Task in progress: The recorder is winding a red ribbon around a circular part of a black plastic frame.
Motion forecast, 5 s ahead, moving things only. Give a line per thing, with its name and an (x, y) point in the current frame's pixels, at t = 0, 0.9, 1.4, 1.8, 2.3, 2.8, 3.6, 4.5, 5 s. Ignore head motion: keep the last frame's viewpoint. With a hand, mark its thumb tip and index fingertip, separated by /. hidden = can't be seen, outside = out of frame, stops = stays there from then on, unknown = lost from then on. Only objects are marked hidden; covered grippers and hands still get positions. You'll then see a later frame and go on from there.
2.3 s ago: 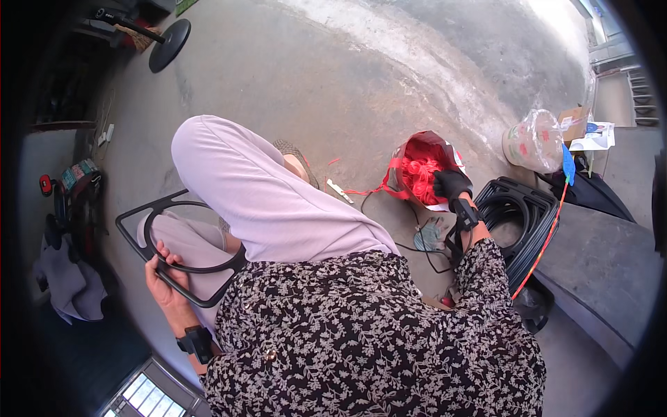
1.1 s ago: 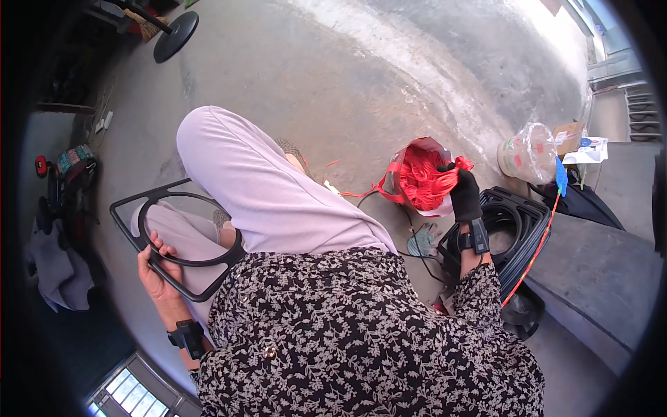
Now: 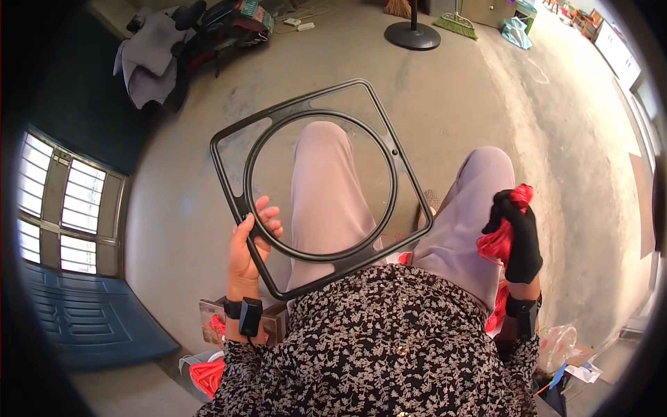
black plastic frame with ring: (321, 186) (319, 204) (319, 204) (319, 204) (319, 204) (318, 209) (332, 206) (339, 204) (360, 205)
red ribbon bundle: (504, 225) (459, 214) (546, 218) (450, 257) (466, 243) (452, 219) (420, 236) (457, 196) (436, 206)
left hand: (247, 214)/(263, 200) (422, 231)/(420, 169) (418, 226)/(422, 246) (428, 244)/(423, 258) (351, 165)/(357, 165) (363, 162)/(375, 173) (391, 194)/(398, 195) (391, 208)/(399, 210) (421, 231)/(425, 227)
right hand: (506, 201)/(497, 199) (447, 195)/(442, 192) (569, 192)/(562, 189) (433, 257)/(433, 246) (457, 227)/(453, 223) (453, 190)/(450, 190) (407, 228)/(403, 224) (460, 189)/(466, 178) (429, 161)/(391, 165)

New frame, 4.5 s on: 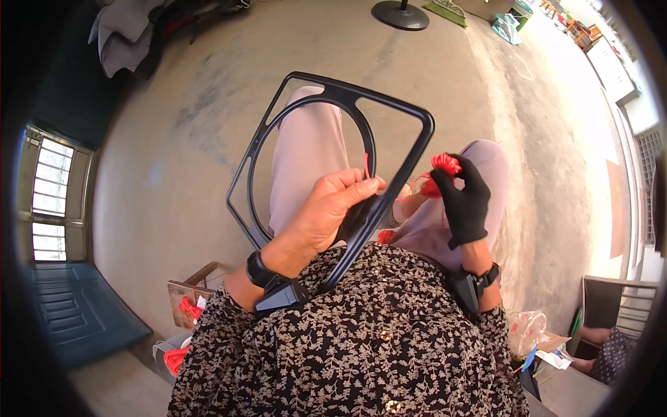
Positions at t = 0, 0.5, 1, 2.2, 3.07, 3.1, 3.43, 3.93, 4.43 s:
black plastic frame with ring: (316, 175) (337, 177) (324, 174) (326, 180) stops
red ribbon bundle: (438, 175) (417, 182) (462, 176) (413, 210) (419, 226) (422, 228) (440, 235) (433, 234) (425, 237)
left hand: (372, 181)/(380, 184) (401, 207)/(404, 204) (387, 195)/(384, 195) (391, 199)/(389, 191) (386, 199)/(386, 191) (386, 199)/(386, 191) (389, 203)/(395, 200) (387, 204)/(393, 209) (383, 201)/(388, 210)
right hand: (441, 168)/(448, 158) (414, 136)/(373, 137) (490, 160)/(478, 152) (409, 184)/(401, 173) (414, 196)/(409, 199) (413, 205)/(410, 207) (435, 222)/(432, 215) (428, 212)/(428, 222) (406, 226)/(410, 230)

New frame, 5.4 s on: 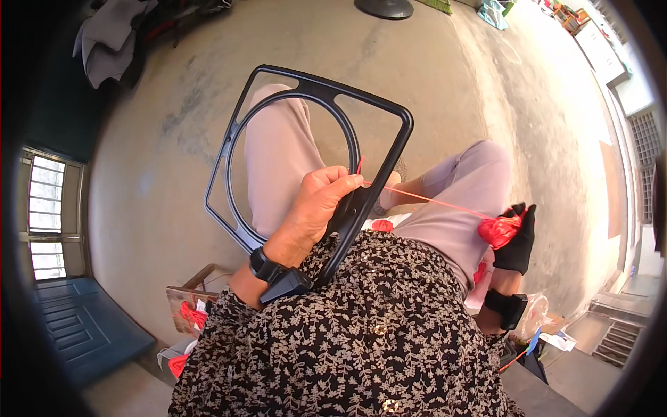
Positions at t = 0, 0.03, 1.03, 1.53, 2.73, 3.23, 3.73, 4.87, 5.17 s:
black plastic frame with ring: (298, 172) (298, 171) (322, 173) (311, 172) (300, 172) stops
red ribbon bundle: (500, 229) (508, 232) (397, 185) (417, 139) (404, 217) (403, 203) (413, 191) (476, 170) (532, 237)
left hand: (357, 175)/(361, 183) (356, 173)/(360, 180) (385, 201)/(392, 199) (377, 186)/(377, 198) (363, 180)/(365, 174) (364, 183)/(364, 182) (362, 180)/(361, 187) (365, 179)/(374, 188) (365, 176)/(371, 179)
right hand: (534, 208)/(522, 205) (541, 212)/(530, 209) (397, 132)/(351, 141) (431, 147)/(429, 132) (391, 198)/(384, 191) (397, 178)/(390, 170) (419, 160)/(409, 159) (503, 154)/(488, 146) (556, 212)/(548, 205)

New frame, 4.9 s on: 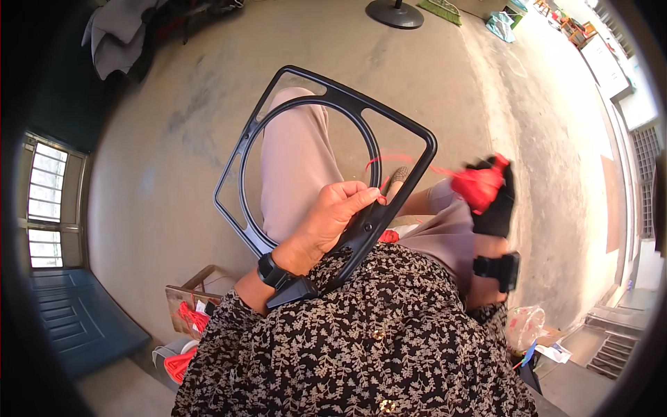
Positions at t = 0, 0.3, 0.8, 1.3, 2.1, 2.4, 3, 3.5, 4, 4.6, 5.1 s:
black plastic frame with ring: (314, 177) (312, 177) (317, 178) (316, 177) (316, 177) (329, 179) (325, 176) (318, 176) stops
red ribbon bundle: (480, 185) (531, 252) (441, 209) (405, 203) (417, 193) (358, 166) (421, 160) (531, 259) (415, 219) (411, 224) (415, 229)
left hand: (375, 189)/(383, 199) (374, 186)/(380, 189) (372, 192)/(374, 194) (365, 187)/(371, 195) (375, 192)/(380, 200) (388, 202)/(396, 208) (384, 197)/(394, 207) (380, 188)/(388, 188) (381, 193)/(386, 192) (379, 191)/(382, 190) (378, 188)/(386, 195)
right hand: (508, 170)/(494, 162) (556, 228)/(548, 222) (435, 192)/(424, 175) (398, 173)/(392, 173) (414, 171)/(414, 167) (398, 141)/(375, 137) (426, 165)/(419, 155) (554, 235)/(547, 226) (414, 190)/(400, 180) (403, 197)/(397, 193) (406, 206)/(403, 210)

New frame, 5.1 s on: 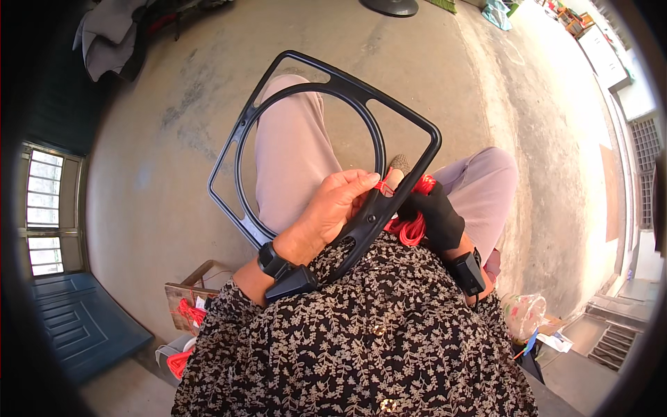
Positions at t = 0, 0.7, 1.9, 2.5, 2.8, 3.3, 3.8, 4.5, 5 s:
black plastic frame with ring: (314, 166) (309, 168) (306, 167) (311, 168) (308, 164) (306, 170) (329, 165) (317, 165) (306, 159)
red ribbon bundle: (414, 217) (412, 213) (411, 216) (409, 216) (412, 215) (413, 208) (359, 154) (392, 166) (490, 237)
left hand: (374, 176)/(382, 182) (373, 182)/(382, 191) (380, 177)/(382, 184) (379, 176)/(379, 188) (373, 169)/(377, 179) (370, 179)/(377, 185) (388, 199)/(393, 203) (372, 188)/(378, 192) (354, 176)/(359, 180)
right hand: (404, 194)/(400, 198) (399, 193)/(396, 199) (396, 201)/(398, 206) (393, 200)/(395, 205) (397, 200)/(398, 206) (418, 182)/(407, 175) (384, 159)/(367, 137) (413, 149)/(393, 148) (509, 212)/(495, 210)

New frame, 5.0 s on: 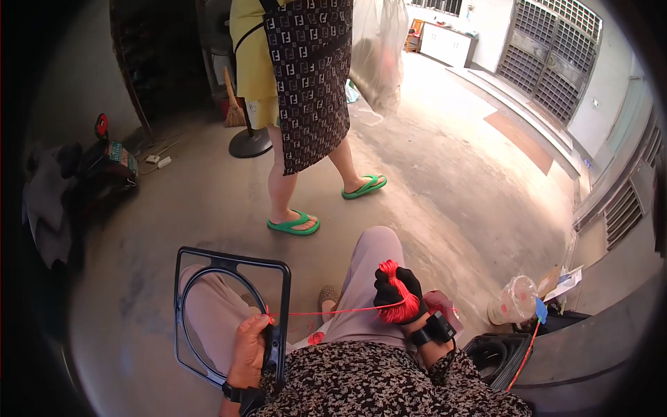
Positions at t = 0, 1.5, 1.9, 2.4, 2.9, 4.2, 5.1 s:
red ribbon bundle: (397, 297) (396, 299) (410, 292) (313, 308) (302, 312) (271, 280) (372, 266)
left hand: (266, 318)/(270, 319) (262, 314)/(266, 315) (271, 310)/(276, 311) (273, 315)/(279, 318) (274, 315)/(280, 316) stops
right hand: (400, 269)/(385, 276) (395, 274)/(379, 279) (408, 270)/(400, 273) (295, 295)/(285, 284) (283, 296)/(279, 295) (270, 275)/(272, 265) (378, 232)/(363, 237)

